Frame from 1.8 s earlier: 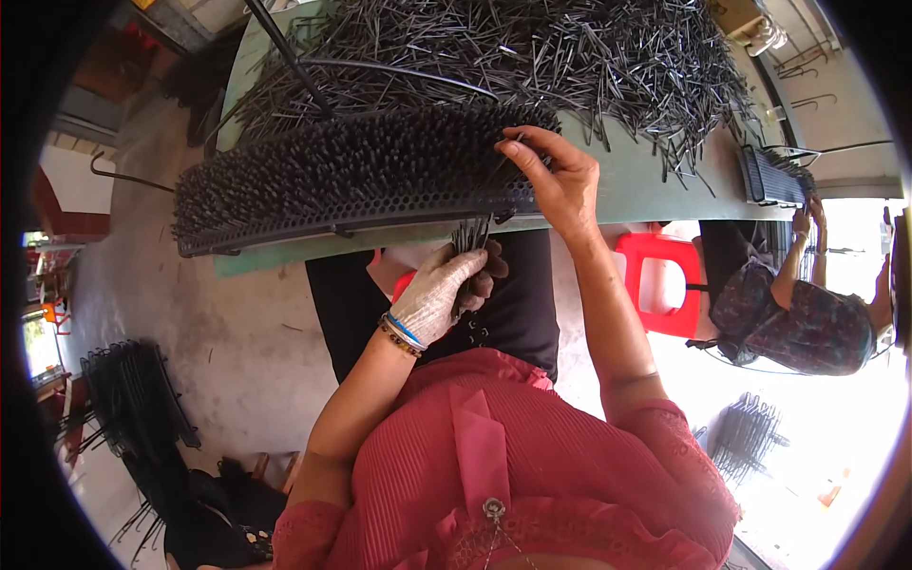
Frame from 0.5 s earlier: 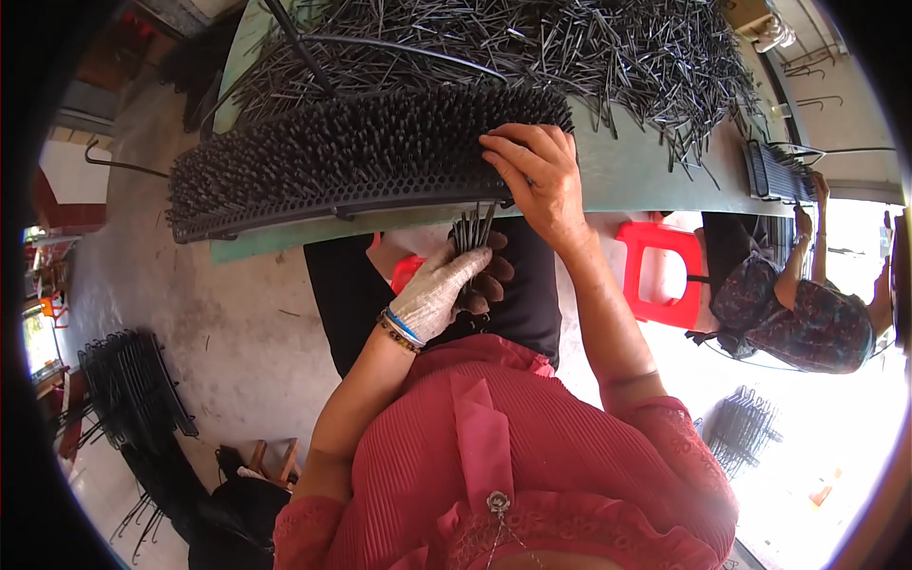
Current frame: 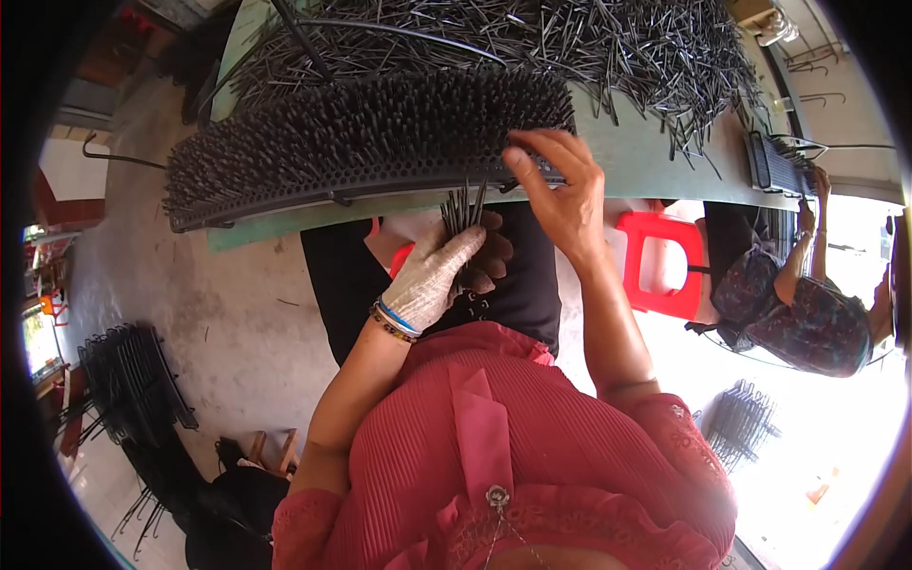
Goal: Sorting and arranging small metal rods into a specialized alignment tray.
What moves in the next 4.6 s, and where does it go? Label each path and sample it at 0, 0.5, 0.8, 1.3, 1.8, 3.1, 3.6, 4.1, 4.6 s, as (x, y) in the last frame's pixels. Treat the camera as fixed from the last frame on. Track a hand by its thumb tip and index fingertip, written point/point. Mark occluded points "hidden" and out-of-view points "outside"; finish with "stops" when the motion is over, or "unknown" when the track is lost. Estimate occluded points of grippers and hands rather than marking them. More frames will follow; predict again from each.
small bundle of metal rods: (460, 219) (482, 210) (483, 207) (475, 215) (485, 213) (501, 205) (508, 209) (505, 207) (504, 198)
left hand: (479, 230)/(495, 223) (502, 221)/(517, 222) (493, 215)/(508, 212) (488, 227)/(500, 225) (494, 230)/(506, 232) (505, 224)/(518, 219) (508, 231)/(520, 224) (503, 228)/(517, 225) (504, 219)/(521, 215)
right hand: (508, 161)/(517, 135) (560, 143)/(555, 132) (534, 123)/(537, 110) (525, 143)/(530, 122) (526, 145)/(529, 129) (554, 129)/(562, 118) (541, 145)/(548, 132) (538, 142)/(541, 133) (528, 180)/(533, 169)

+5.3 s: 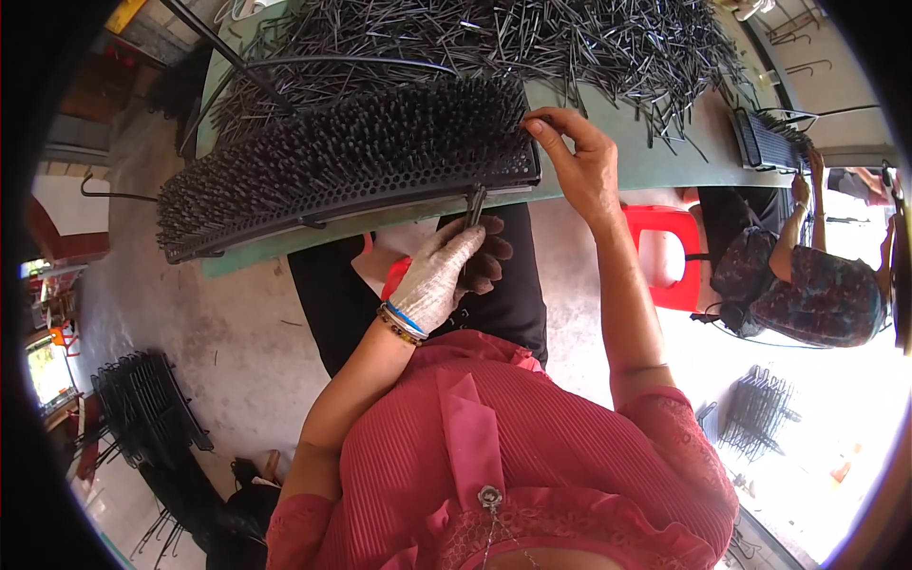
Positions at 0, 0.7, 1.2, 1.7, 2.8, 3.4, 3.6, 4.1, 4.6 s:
small bundle of metal rods: (475, 209) (473, 212) (475, 215) (463, 218) (331, 176) (330, 191) (333, 195) hidden hidden
left hand: (478, 229)/(497, 229) (473, 232)/(491, 230) (478, 234)/(496, 232) (457, 242)/(479, 249) (369, 267)/(392, 249) (366, 270)/(387, 255) (365, 272)/(385, 257) stops
right hand: (531, 127)/(531, 117) (517, 150)/(519, 128) (523, 149)/(525, 128) (455, 222)/(460, 220) (308, 183)/(307, 165) (310, 191)/(293, 174) (307, 191)/(294, 175) (307, 187)/(301, 171) (312, 184)/(305, 168)

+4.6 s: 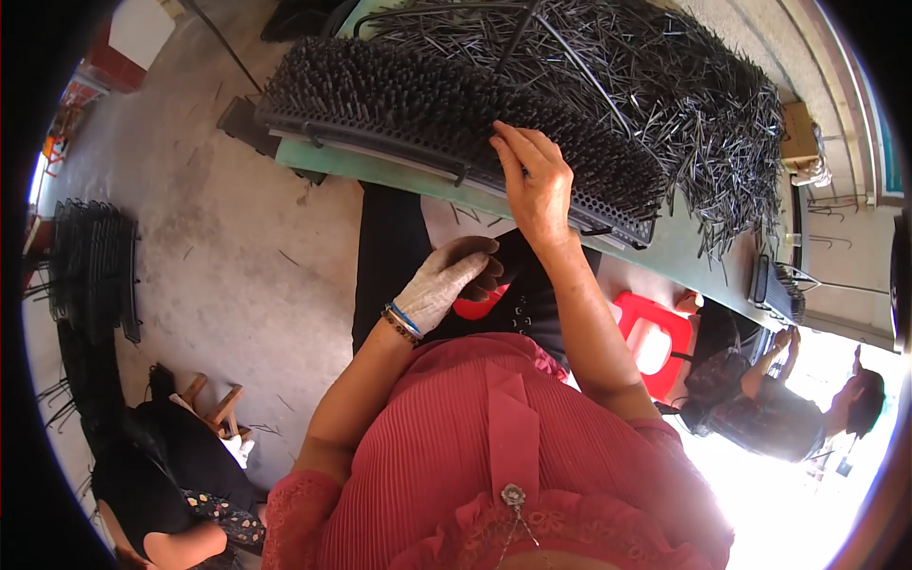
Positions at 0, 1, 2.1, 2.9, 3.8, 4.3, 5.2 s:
black perforated alignment tray: (463, 131) (463, 131) (463, 131) (463, 131) (463, 131) (463, 131) (482, 138)
left hand: (481, 255)/(494, 250) (452, 204)/(442, 188) (452, 188)/(445, 180) (445, 188)/(438, 178) (406, 174)/(395, 149) (302, 112)/(276, 101) (233, 133)/(218, 132)
right hand: (496, 145)/(500, 128) (506, 134)/(505, 120) (495, 158)/(498, 150) (504, 136)/(505, 128) (482, 138)/(488, 131) (507, 153)/(516, 135) (663, 198)/(644, 184)

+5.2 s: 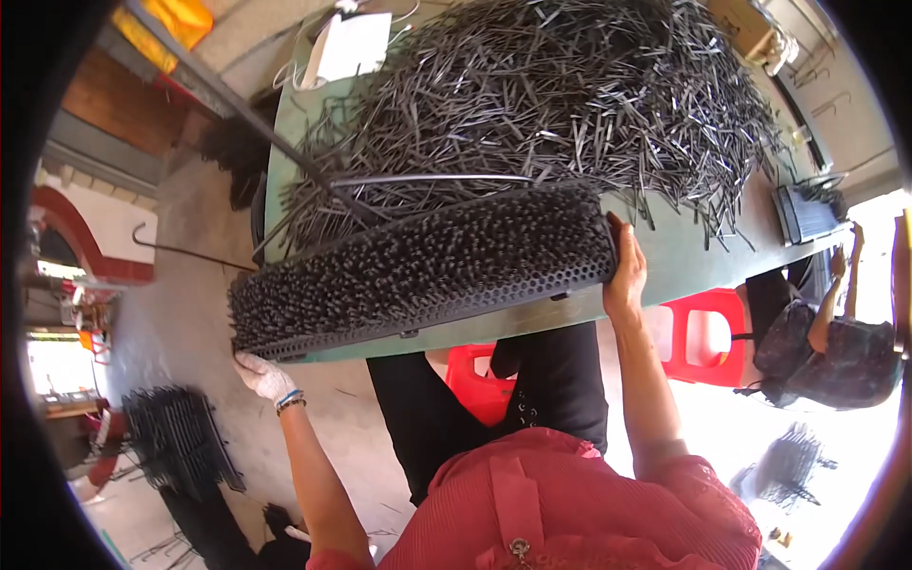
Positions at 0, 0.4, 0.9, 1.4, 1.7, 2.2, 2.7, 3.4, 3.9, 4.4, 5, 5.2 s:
black perforated alignment tray: (425, 271) (447, 251) stops
thick bundle of metal rods: hidden hidden hidden hidden hidden hidden hidden hidden hidden (490, 71) (627, 116) (631, 130)
left hand: (240, 353)/(230, 351) (229, 356)/(214, 348) (456, 117)/(436, 71) (452, 129)/(434, 75) (460, 153)/(445, 105) (464, 152)/(460, 80) (449, 137)/(437, 102) (451, 139)/(451, 104) (469, 75)/(451, 66) (480, 38)/(491, 53) (652, 122)/(644, 122) (656, 130)/(646, 125)
right hand: (630, 226)/(609, 215) (623, 227)/(621, 217) (682, 234)/(690, 223) unknown

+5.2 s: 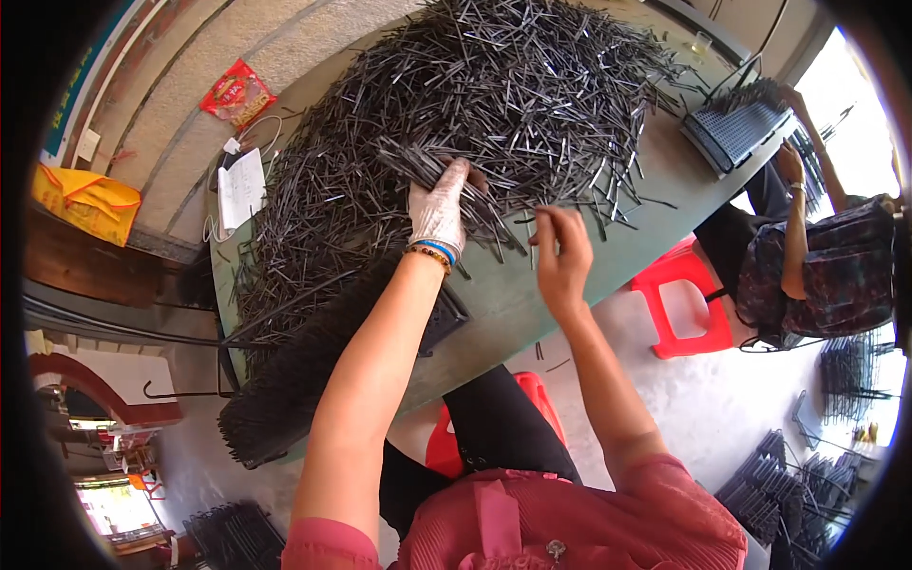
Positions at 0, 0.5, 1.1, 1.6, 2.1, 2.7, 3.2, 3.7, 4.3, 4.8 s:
thick bundle of metal rods: (439, 177) (499, 225) (519, 207) (531, 222) (522, 228) (534, 256) (518, 301) (480, 394) (407, 452) (390, 458)
left hand: (464, 161)/(455, 161) (522, 216)/(503, 208) (546, 202)/(529, 185) (563, 222)/(538, 195) (544, 216)/(539, 217) (560, 252)/(528, 226) (552, 304)/(536, 295) (497, 381)/(498, 372) (415, 445)/(418, 426) (395, 450)/(400, 437)
right hand: (541, 219)/(539, 211) (570, 241)/(573, 232) (593, 236)/(589, 224) (582, 225)/(571, 209) (574, 240)/(567, 232) (577, 251)/(545, 238) (540, 283)/(535, 284) (511, 314)/(505, 305) (338, 356)/(334, 341) (317, 376)/(310, 363)

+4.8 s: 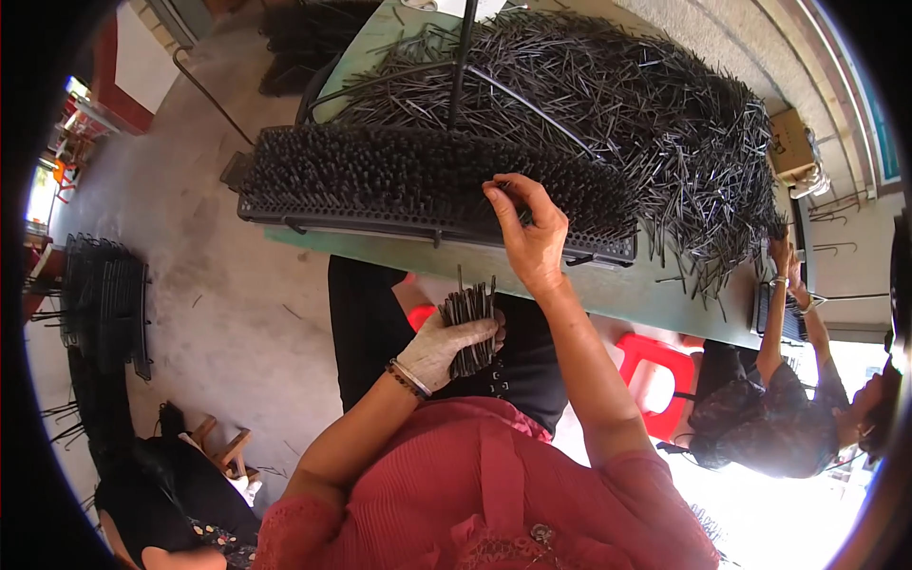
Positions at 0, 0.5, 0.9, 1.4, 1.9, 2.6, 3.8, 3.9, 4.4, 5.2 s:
right hand: (494, 192)/(502, 176) (484, 205)/(491, 188) (482, 206)/(489, 189) (481, 209)/(487, 190) (471, 212)/(473, 200) (502, 284)/(502, 284) (505, 193)/(516, 180) (505, 194)/(516, 181) (496, 207)/(505, 188) (518, 232)/(523, 223)

